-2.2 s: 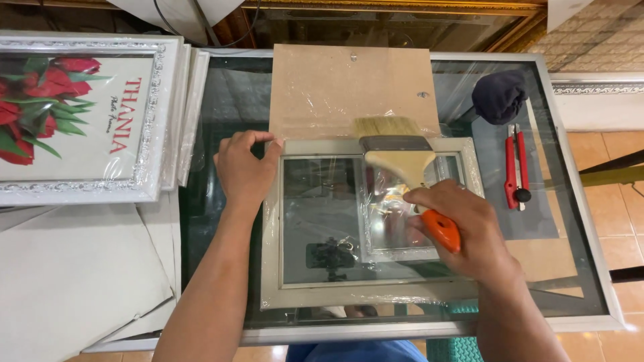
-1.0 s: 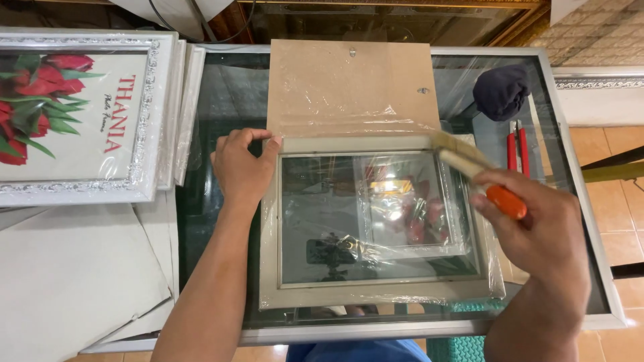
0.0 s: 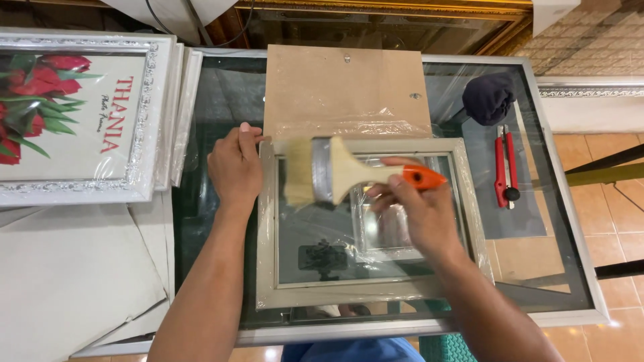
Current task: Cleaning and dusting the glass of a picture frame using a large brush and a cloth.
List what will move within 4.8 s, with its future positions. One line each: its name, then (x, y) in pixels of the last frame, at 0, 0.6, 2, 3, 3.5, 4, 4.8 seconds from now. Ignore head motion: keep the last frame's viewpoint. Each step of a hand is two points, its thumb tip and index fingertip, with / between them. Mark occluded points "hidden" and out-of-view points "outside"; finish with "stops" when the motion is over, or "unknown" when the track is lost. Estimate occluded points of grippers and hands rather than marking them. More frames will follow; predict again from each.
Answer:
wide paintbrush with orange-tipped handle: (354, 173) (394, 235) (473, 165) (378, 226) (276, 153) (193, 145) (286, 161)
left hand: (242, 127)/(259, 136) (257, 131)/(262, 143) (258, 136)/(261, 139) (362, 252)/(363, 237) (297, 168)/(286, 128) (223, 147)/(197, 112) (309, 174)/(298, 139)
right hand: (396, 177)/(386, 160) (457, 218)/(442, 206) (479, 207)/(481, 183) (427, 209)/(418, 175) (461, 181)/(468, 153) (454, 178)/(463, 154) (464, 180)/(463, 143)

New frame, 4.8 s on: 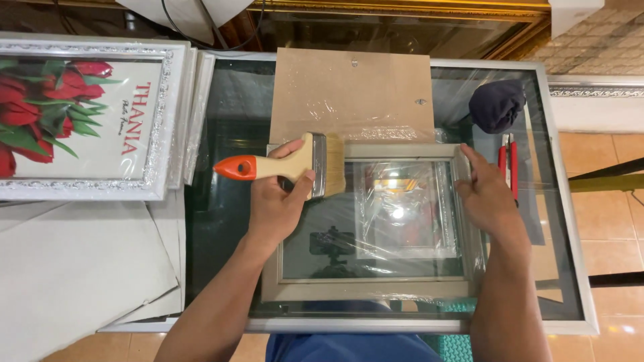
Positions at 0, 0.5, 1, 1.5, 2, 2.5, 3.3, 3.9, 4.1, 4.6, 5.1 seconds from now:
wide paintbrush with orange-tipped handle: (289, 167) (380, 152) (266, 138) (311, 225) (286, 174) (337, 176) (377, 213) (409, 247) (400, 120) (419, 110) (438, 114)
left hand: (309, 179)/(301, 147) (394, 159)/(391, 141) (289, 151)/(284, 142) (313, 231)/(321, 211) (275, 187)/(285, 178) (333, 188)/(336, 175) (373, 221)/(378, 205) (408, 256)/(410, 245) (401, 150)/(394, 141) (423, 141)/(422, 131) (433, 144)/(435, 130)
right hand: (462, 189)/(463, 153) (459, 174)/(464, 155) (460, 172)/(461, 149) (459, 168)/(461, 145) (462, 169)/(463, 146) (460, 171)/(463, 148) (459, 171)/(462, 148) (459, 169)/(461, 148) (458, 169)/(461, 148) (459, 169)/(461, 148) (466, 159)/(460, 149)

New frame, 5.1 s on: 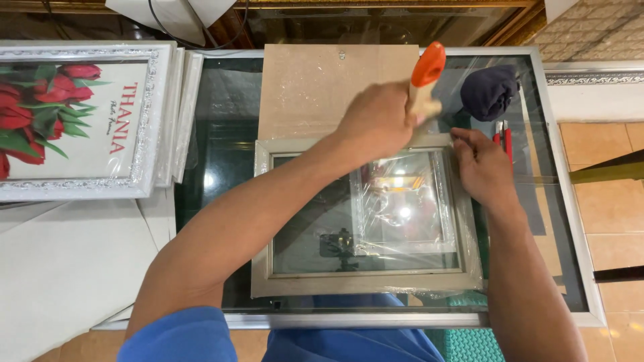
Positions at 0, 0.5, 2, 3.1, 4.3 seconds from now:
wide paintbrush with orange-tipped handle: (422, 99) (443, 85) (286, 152) (337, 245) (478, 94)
left hand: (417, 129)/(420, 116) (441, 113)/(433, 108) (273, 157)/(290, 144) (276, 151)/(270, 140) (263, 127)/(254, 125)
right hand: (458, 145)/(452, 135) (471, 132)/(452, 132) (472, 129)/(458, 129) (320, 242)/(308, 213) (467, 122)/(461, 98)

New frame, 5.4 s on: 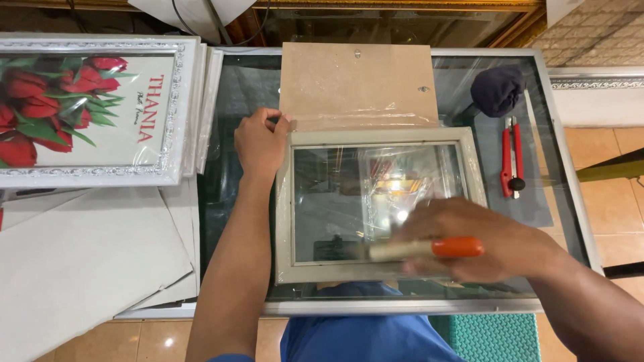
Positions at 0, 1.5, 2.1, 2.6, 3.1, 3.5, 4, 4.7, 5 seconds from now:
wide paintbrush with orange-tipped handle: (408, 249) (347, 290) (356, 132) (510, 150) (407, 221) (421, 187) (455, 177) (419, 138) (428, 201)
left hand: (288, 120)/(280, 117) (265, 107)/(269, 110) (280, 115)/(275, 114) (304, 112)/(291, 95) (400, 245)/(398, 223) (420, 200)/(416, 179) (459, 194)/(453, 169) (426, 151)/(425, 132) (433, 197)/(435, 185)
right hand: (415, 261)/(390, 246) (352, 309)/(327, 290) (348, 133)/(344, 114) (508, 153)/(506, 127) (462, 169)/(443, 143) (487, 119)/(467, 115) (499, 114)/(463, 119) (488, 112)/(461, 120) (484, 111)/(462, 119)

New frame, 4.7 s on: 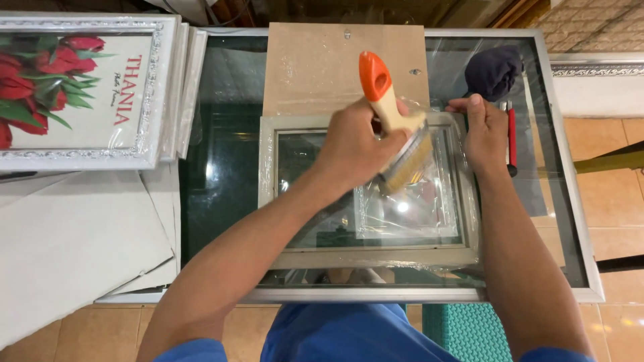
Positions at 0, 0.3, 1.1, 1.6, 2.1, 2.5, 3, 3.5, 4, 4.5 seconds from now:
wide paintbrush with orange-tipped handle: (395, 123) (405, 189) (391, 211) (221, 197) (286, 84) (328, 83) (358, 86) (403, 88) (408, 96) (445, 149)
left hand: (402, 136)/(403, 116) (409, 185)/(413, 173) (398, 213)/(396, 204) (230, 200)/(220, 170) (288, 92)/(282, 78) (339, 93)/(330, 83) (366, 93)/(362, 79) (412, 97)/(413, 77) (415, 98)/(412, 83) (457, 142)/(449, 128)
right hand: (477, 96)/(450, 105) (473, 95)/(452, 104) (467, 98)/(452, 104) (468, 102)/(455, 106) (466, 104)/(454, 108) (465, 102)/(452, 107) (462, 103)/(450, 107) (464, 103)/(454, 107) (467, 100)/(451, 106) (522, 95)/(469, 86)

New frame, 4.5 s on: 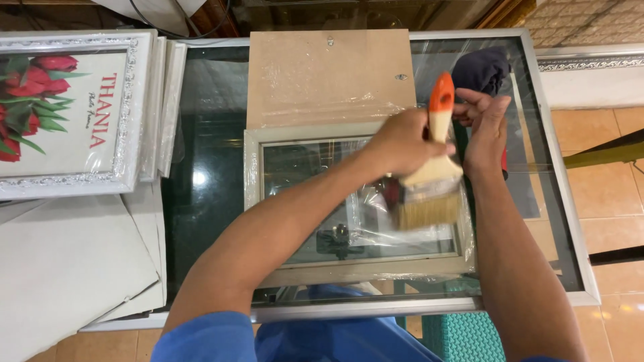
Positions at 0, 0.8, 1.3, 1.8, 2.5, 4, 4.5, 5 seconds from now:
wide paintbrush with orange-tipped handle: (435, 158) (219, 101) (259, 225) (287, 156) (343, 166) (407, 185) (455, 134) (478, 277)
left hand: (447, 152)/(438, 137) (233, 95)/(223, 90) (259, 238)/(258, 239) (292, 166)/(289, 164) (346, 178)/(345, 174) (409, 184)/(429, 188) (455, 144)/(456, 145) (491, 295)/(493, 281)
right hand: (510, 100)/(457, 92) (488, 98)/(455, 96) (486, 98)/(454, 98) (431, 129)/(434, 117) (431, 124)/(433, 117) (454, 106)/(435, 113) (497, 98)/(465, 94) (513, 97)/(483, 86)

